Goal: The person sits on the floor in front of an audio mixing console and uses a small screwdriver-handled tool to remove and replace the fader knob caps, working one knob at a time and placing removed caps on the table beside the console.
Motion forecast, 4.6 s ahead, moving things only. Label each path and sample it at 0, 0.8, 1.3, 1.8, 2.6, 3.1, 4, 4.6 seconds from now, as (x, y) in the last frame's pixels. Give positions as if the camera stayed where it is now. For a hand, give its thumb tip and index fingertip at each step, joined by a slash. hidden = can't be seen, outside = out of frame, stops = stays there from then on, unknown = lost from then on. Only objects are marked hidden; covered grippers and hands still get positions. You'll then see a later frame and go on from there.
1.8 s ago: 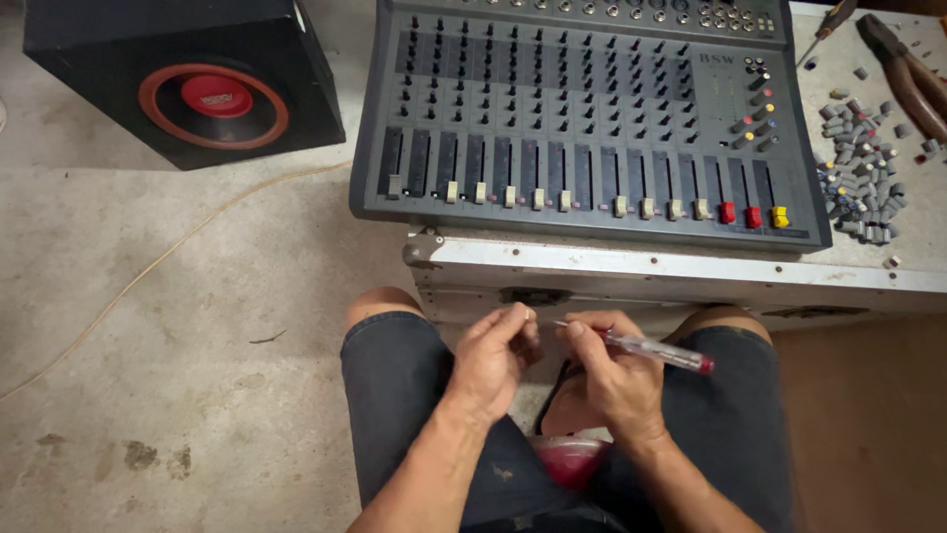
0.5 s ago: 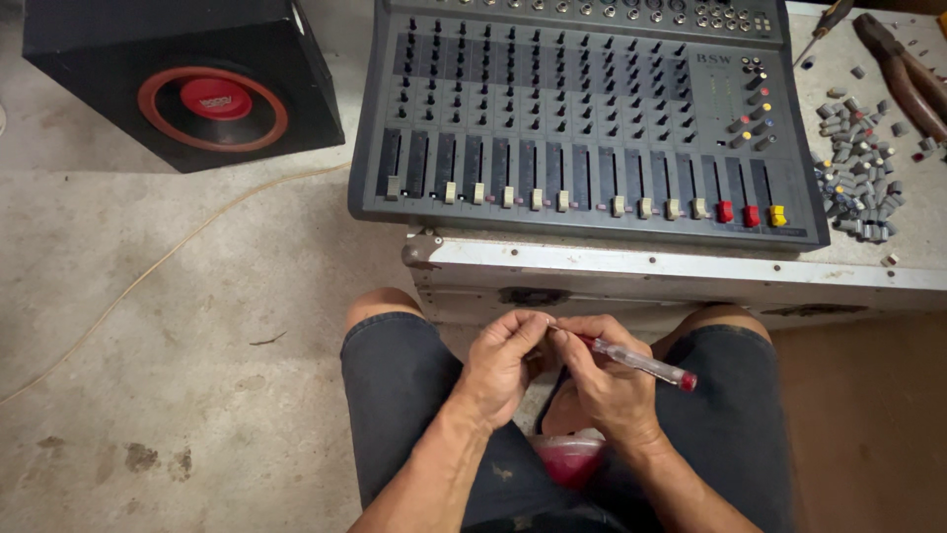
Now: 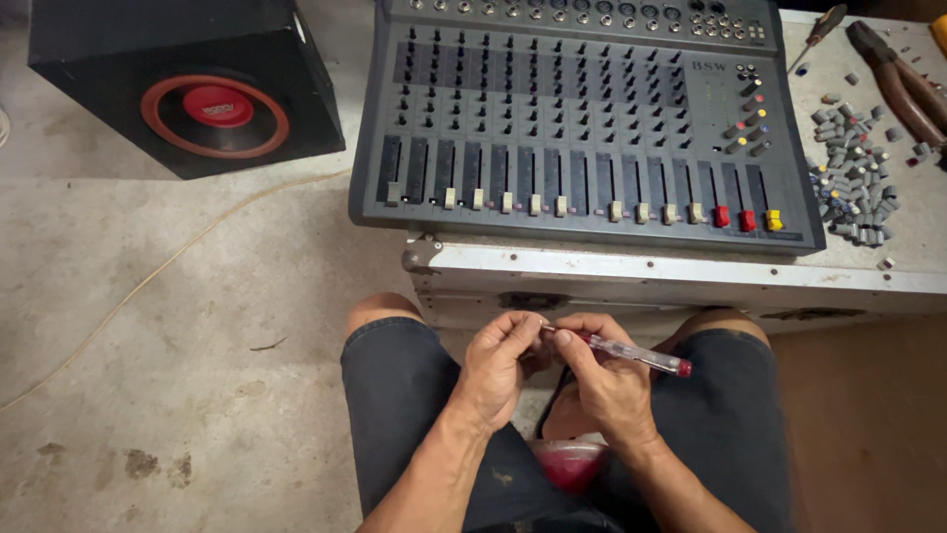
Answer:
clear screwdriver with red ends: (624, 351) (632, 320) (632, 305) (633, 307) (629, 303) (628, 303) (632, 303) (570, 294)
left hand: (530, 318)/(541, 324) (547, 322)/(540, 313) (556, 322)/(551, 306) (557, 313)/(558, 302) (555, 313)/(556, 304) (556, 313)/(557, 304) (555, 313)/(556, 304) (507, 301)/(499, 290)
right hand: (563, 340)/(562, 328) (587, 289)/(594, 281) (587, 273)/(592, 269) (584, 272)/(594, 265) (579, 272)/(589, 264) (576, 272)/(586, 266) (580, 272)/(588, 268) (520, 270)/(527, 265)

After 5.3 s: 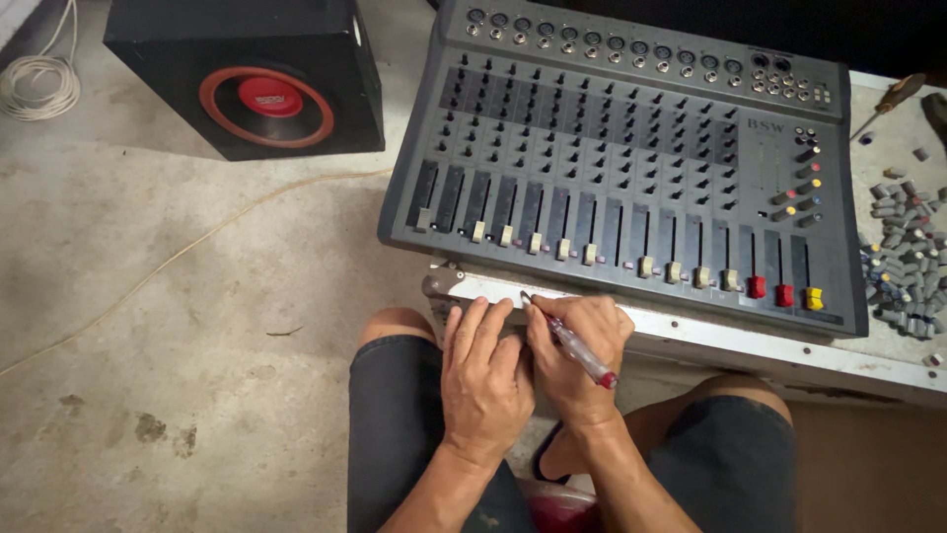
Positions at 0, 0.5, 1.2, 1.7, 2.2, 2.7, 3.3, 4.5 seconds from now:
clear screwdriver with red ends: (573, 345) (605, 352) (649, 409) (724, 435) (692, 468) (675, 473) (651, 440) (648, 359)
small white button cap: hidden (530, 342) (522, 350) (592, 426) (545, 377) (546, 377) (536, 368) (491, 248)
left hand: (521, 349)/(516, 341) (529, 350)/(522, 344) (513, 342)/(528, 349) (572, 423)/(602, 424) (530, 383)/(550, 363) (533, 386)/(551, 362) (530, 375)/(542, 356) (485, 253)/(487, 245)
right hand: (529, 314)/(539, 308) (554, 320)/(561, 325) (588, 370)/(590, 364) (657, 382)/(659, 365) (603, 414)/(605, 400) (583, 415)/(589, 408) (571, 401)/(572, 388) (586, 327)/(585, 316)

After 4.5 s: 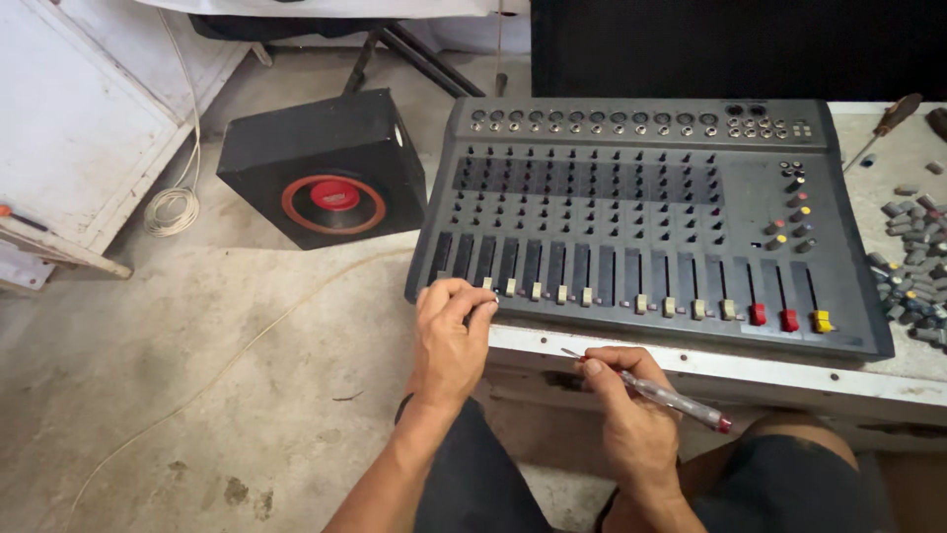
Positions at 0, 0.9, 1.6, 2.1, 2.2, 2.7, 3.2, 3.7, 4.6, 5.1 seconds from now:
clear screwdriver with red ends: (656, 392) (653, 394) (650, 397) (645, 394) (644, 394) (644, 396) (645, 396) (646, 387) (634, 382) (632, 383)
dark gray fader cap: (441, 275) (441, 275) (441, 275) (441, 275) (441, 275) (441, 275) hidden hidden (453, 293) (433, 281)
left hand: (490, 304)/(490, 297) (497, 289)/(502, 283) (484, 315)/(495, 288) (484, 311)/(497, 289) (484, 312)/(497, 291) (471, 313)/(479, 307) (452, 292)/(452, 287) (464, 293)/(464, 276) (436, 293)/(436, 285) (434, 280)/(430, 267)
right hand: (592, 365)/(591, 355) (595, 369)/(592, 363) (590, 371)/(590, 367) (586, 371)/(585, 366) (586, 373)/(585, 368) (586, 374)/(584, 367) (587, 375)/(584, 368) (586, 371)/(572, 378) (600, 373)/(573, 386) (595, 375)/(571, 388)

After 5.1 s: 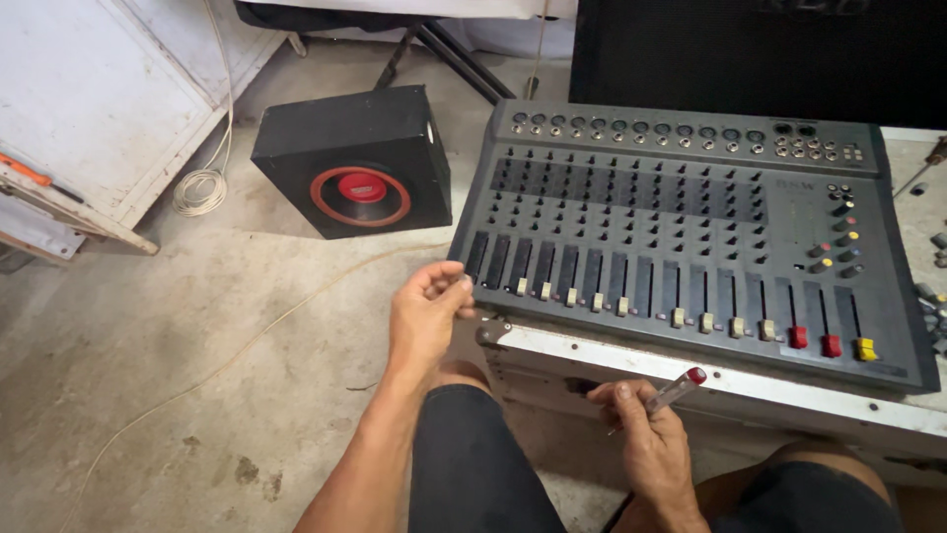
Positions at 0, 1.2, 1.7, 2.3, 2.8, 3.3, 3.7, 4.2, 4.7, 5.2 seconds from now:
clear screwdriver with red ends: (661, 398) (658, 393) (657, 393) (652, 392) (653, 390) (662, 397) (665, 386) (663, 388) (656, 389) (640, 385)
dark gray fader cap: (466, 280) (474, 272) (472, 268) (474, 272) (479, 261) (472, 268) stops
left hand: (467, 279)/(463, 266) (471, 282)/(482, 261) stops
right hand: (624, 387)/(597, 398) (619, 388)/(596, 398) (620, 389)/(597, 399) (617, 391)/(594, 399) (619, 390)/(597, 399) (631, 383)/(600, 396) (637, 367)/(601, 374) (630, 372)/(597, 382) (626, 375)/(592, 387) (609, 372)/(580, 385)

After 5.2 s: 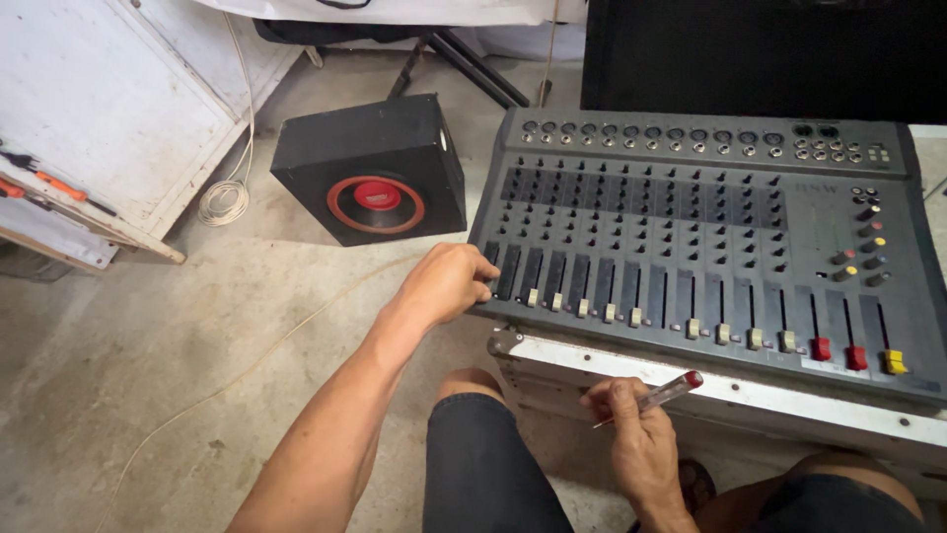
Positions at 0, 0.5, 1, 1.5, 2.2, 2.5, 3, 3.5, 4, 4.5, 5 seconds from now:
left hand: (484, 294)/(493, 270) (476, 290)/(487, 271) (476, 288)/(485, 266) (482, 291)/(492, 270) (476, 288)/(486, 270) (474, 282)/(481, 265) (475, 282)/(483, 269) (476, 285)/(486, 267) (475, 288)/(489, 271) (479, 297)/(497, 271) (489, 284)/(477, 282)

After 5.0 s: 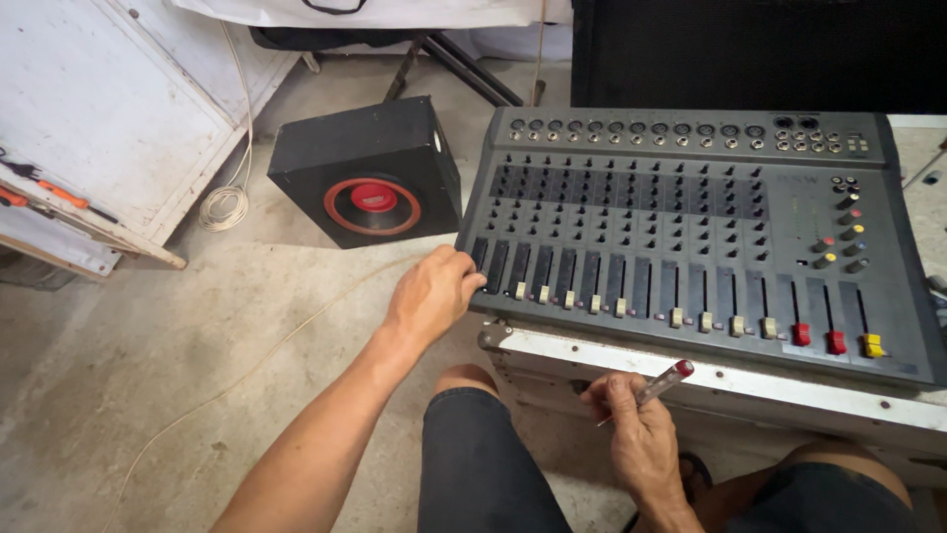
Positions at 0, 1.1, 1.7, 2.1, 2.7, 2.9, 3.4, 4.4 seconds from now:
clear screwdriver with red ends: (653, 389) (650, 388) (651, 388) (650, 388) (646, 388) (644, 387) (650, 387) (643, 366)
dark gray fader cap: hidden hidden (477, 273) (472, 274) (474, 273) (475, 277) (475, 274) (465, 256)
left hand: (479, 280)/(467, 278) (465, 296)/(481, 277) (472, 285)/(480, 266) (466, 286)/(474, 266) (472, 286)/(478, 265) (473, 287)/(480, 267) (471, 286)/(476, 264) (462, 265)/(463, 246)
right hand: (618, 378)/(593, 392) (616, 381)/(595, 392) (617, 382)/(597, 392) (615, 381)/(594, 392) (613, 382)/(591, 395) (610, 383)/(589, 395) (616, 381)/(595, 394) (612, 355)/(605, 365)

